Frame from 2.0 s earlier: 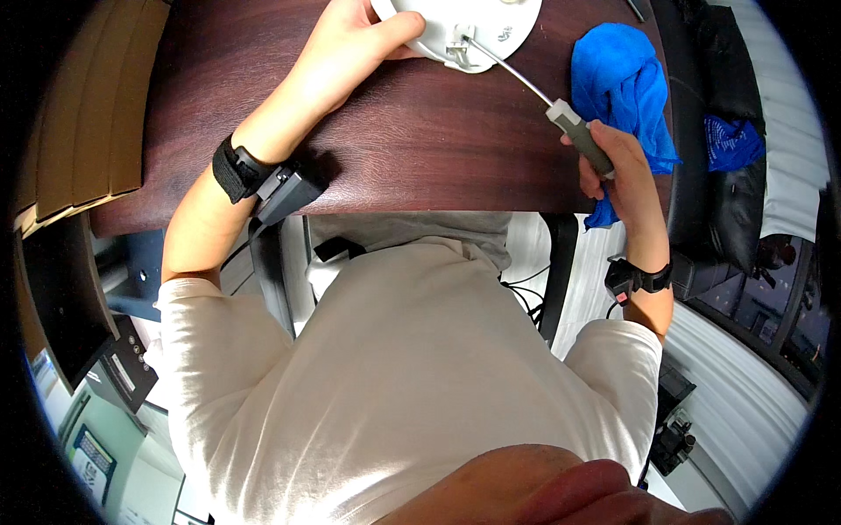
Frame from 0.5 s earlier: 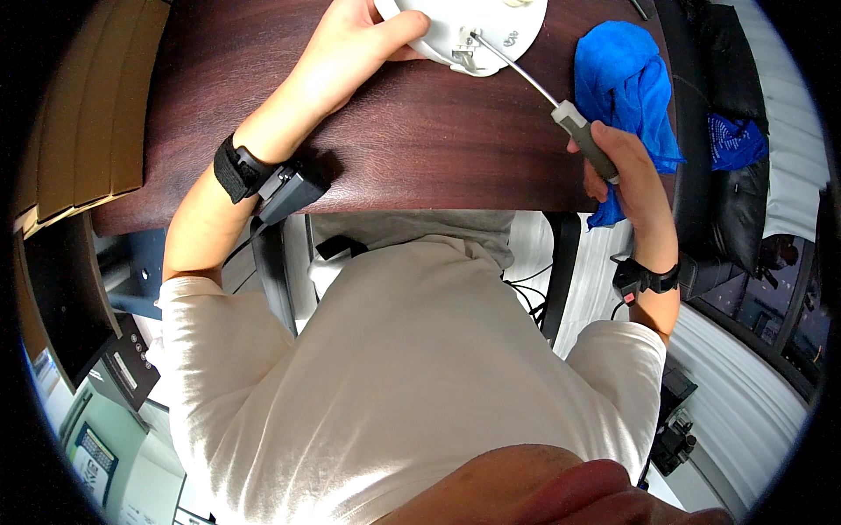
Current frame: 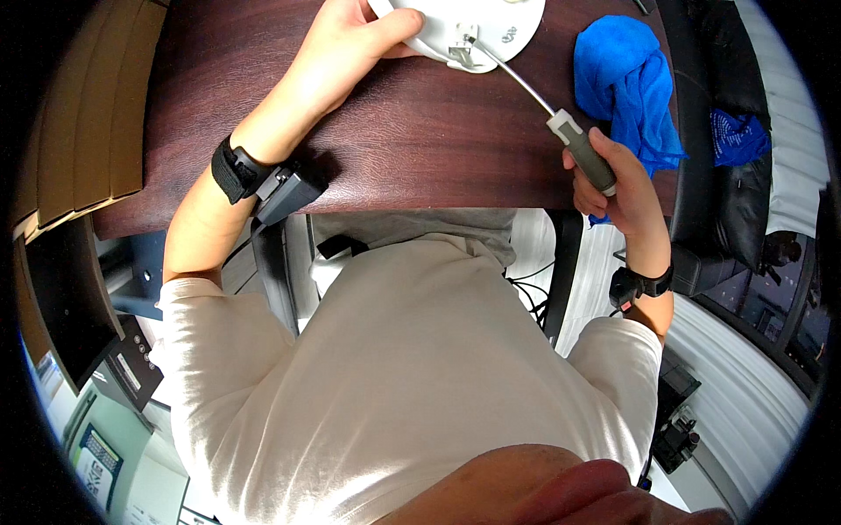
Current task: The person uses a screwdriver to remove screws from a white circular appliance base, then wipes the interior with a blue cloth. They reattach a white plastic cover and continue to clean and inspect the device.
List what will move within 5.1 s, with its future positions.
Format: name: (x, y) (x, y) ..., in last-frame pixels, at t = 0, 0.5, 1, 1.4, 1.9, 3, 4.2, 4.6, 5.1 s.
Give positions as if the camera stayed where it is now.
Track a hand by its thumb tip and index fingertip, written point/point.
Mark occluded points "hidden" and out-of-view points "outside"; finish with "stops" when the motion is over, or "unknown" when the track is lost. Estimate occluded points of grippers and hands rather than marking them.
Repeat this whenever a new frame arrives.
gray and white screwdriver: (557, 118) (558, 120) (554, 124) (551, 126) (552, 120) (564, 92) (549, 115) (545, 119) (525, 127)
left hand: (413, 12)/outside (415, 17)/outside (424, 21)/(424, 3) (423, 25)/(426, 5) (407, 16)/(425, 8) (400, 19)/(412, 9) (404, 13)/(415, 0) (414, 20)/(419, 5) (412, 34)/(414, 12)
right hand: (598, 127)/(571, 167) (598, 130)/(572, 170) (597, 134)/(568, 175) (595, 135)/(563, 175) (576, 141)/(569, 155) (591, 103)/(592, 136) (592, 122)/(560, 163) (586, 128)/(572, 189) (551, 141)/(545, 198)

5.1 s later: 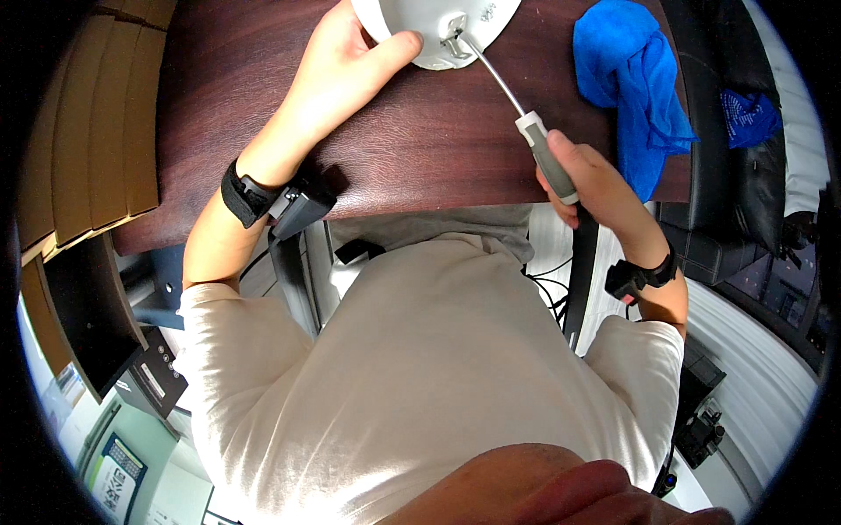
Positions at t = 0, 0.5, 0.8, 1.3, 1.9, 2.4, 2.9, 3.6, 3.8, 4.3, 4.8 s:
gray and white screwdriver: (527, 121) (567, 74) (570, 70) (573, 65) (574, 56) (567, 67) (565, 72) (564, 85) (567, 80) (567, 66) (566, 63)
left hand: (404, 38)/(404, 17) (403, 35)/(405, 19) (403, 31)/(402, 17) (399, 27)/(401, 13) (398, 27)/(399, 10) (401, 24)/(405, 7) (397, 23)/(400, 6) stops
right hand: (553, 133)/(553, 190) (585, 105)/(614, 89) (593, 95)/(624, 71) (616, 104)/(637, 78) (631, 76)/(635, 64) (639, 114)/(642, 81) (635, 111)/(636, 79) (605, 98)/(595, 92) (614, 90)/(602, 88) (625, 101)/(636, 80) (631, 107)/(635, 76)

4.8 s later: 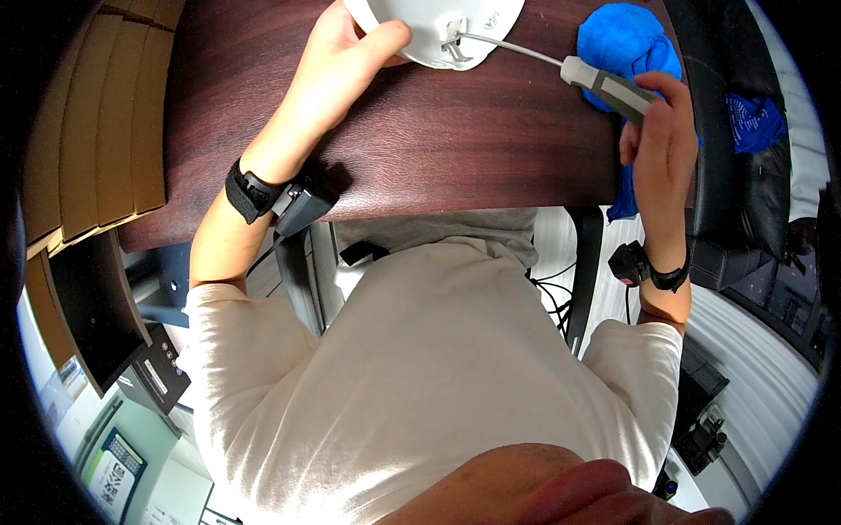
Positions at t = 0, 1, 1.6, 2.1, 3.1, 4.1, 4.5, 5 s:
gray and white screwdriver: (569, 68) (571, 73) (558, 94) (564, 97) (568, 101) (577, 89) (580, 71) (604, 49)
left hand: (398, 25)/(402, 7) (398, 24)/(402, 5) (402, 23)/(408, 7) (407, 24)/(417, 9) (417, 25)/(416, 8) (411, 25)/(415, 10) stops
right hand: (633, 113)/(638, 81) (619, 98)/(629, 69) (583, 113)/(592, 92) (568, 116)/(575, 110) (578, 118)/(582, 110) (593, 108)/(597, 84) (607, 95)/(600, 65) (627, 71)/(624, 44)

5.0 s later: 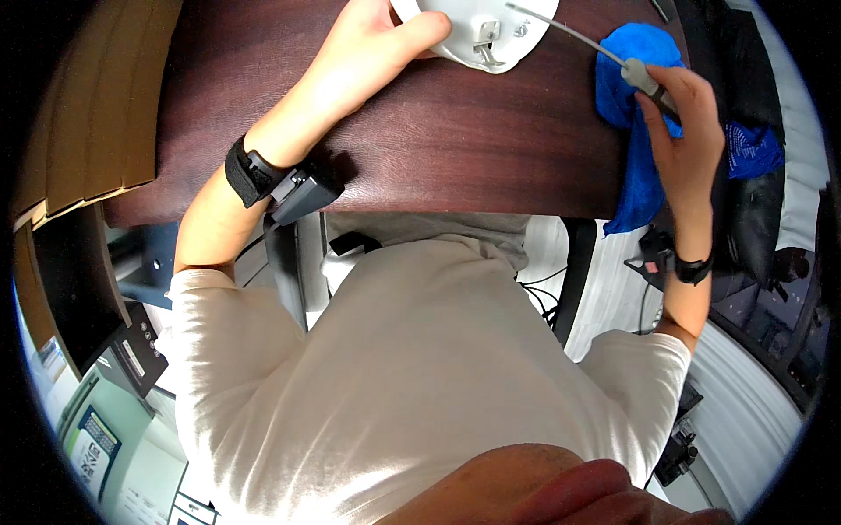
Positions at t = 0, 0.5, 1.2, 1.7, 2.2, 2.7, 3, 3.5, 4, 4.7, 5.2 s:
white round rice cooker lid with handle: (476, 18) (470, 7) (470, 7) (470, 7) (472, 9) (471, 11) (470, 12) (472, 13) (474, 11) outside outside
gray and white screwdriver: (628, 70) (525, 34) (512, 23) (512, 23) (509, 24) (509, 25) (508, 27) (507, 23) (550, 16) (623, 11) (623, 25)
right hand: (647, 95)/(649, 69) (509, 59)/(526, 44) (492, 45)/(508, 30) (490, 41)/(507, 32) (488, 42)/(510, 29) (488, 43)/(506, 28) (489, 41)/(505, 31) (492, 44)/(506, 30) (532, 35)/(539, 25) (585, 15)/(578, 15) (570, 18)/(569, 10)

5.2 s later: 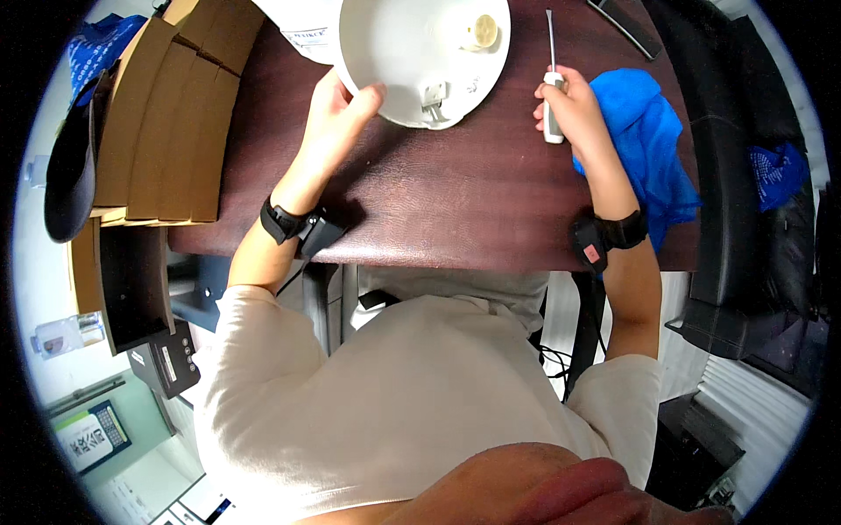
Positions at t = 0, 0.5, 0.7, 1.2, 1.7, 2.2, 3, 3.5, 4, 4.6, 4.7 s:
white round rice cooker lid with handle: (423, 47) (440, 46) (452, 42) (532, 47) (479, 26) (366, 114) (339, 150) (391, 130) (375, 93) (326, 105) (308, 113)
gray and white screwdriver: (553, 77) (557, 87) (516, 83) stops
left hand: (381, 88)/(384, 70) (409, 65)/(405, 56) (426, 62)/(419, 49) (457, 76)/(466, 42) (380, 41)/(384, 21) (271, 135)/(291, 127) (262, 178)/(280, 171) (308, 138)/(326, 131) (460, 177)/(426, 48) (345, 168)/(295, 71) (318, 172)/(279, 87)
right hand: (540, 82)/(544, 73) (545, 87)/(563, 66) (528, 62)/(534, 46) (575, 41)/(530, 41) (547, 49)/(548, 27) (494, 93)/(496, 64) (472, 78)/(482, 47) (463, 101)/(447, 89) (456, 57)/(456, 44) (369, 97)/(369, 50) (389, 84)/(393, 42)

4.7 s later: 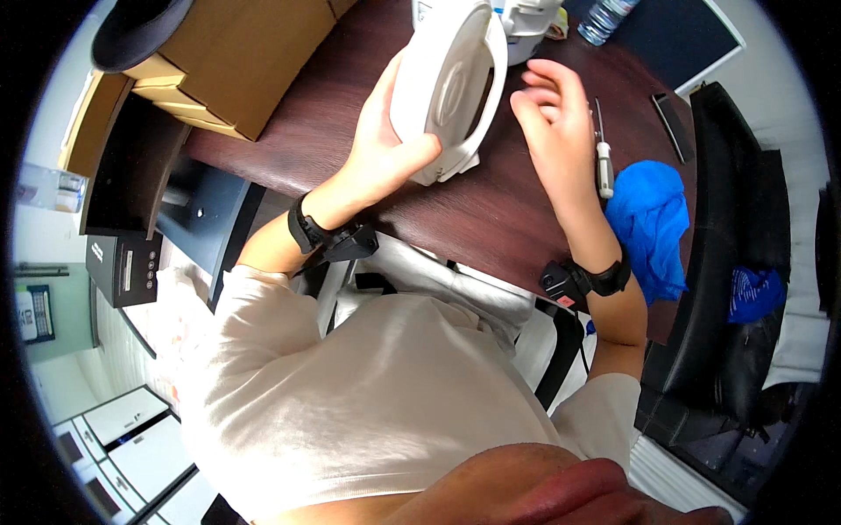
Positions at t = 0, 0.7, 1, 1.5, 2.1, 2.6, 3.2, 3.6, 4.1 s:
white round rice cooker lid with handle: (449, 84) (449, 119) (457, 135) (469, 144) (483, 114) (502, 116) (523, 152) (522, 154) (520, 143)
left hand: (435, 137)/(430, 47) (406, 107)/(426, 68) (404, 109)/(427, 85) (431, 125)/(438, 112) (454, 162)/(442, 117) (457, 205)/(444, 145) (448, 238)/(460, 164) (449, 245)/(465, 171) (468, 228)/(472, 167)
right hand: (515, 98)/(531, 68) (490, 159)/(481, 122) (523, 149)/(503, 128) (555, 150)/(527, 146) (581, 184)/(561, 179) (565, 235)/(552, 212) (564, 260)/(542, 229) (551, 246)/(537, 211) (562, 222)/(536, 212)

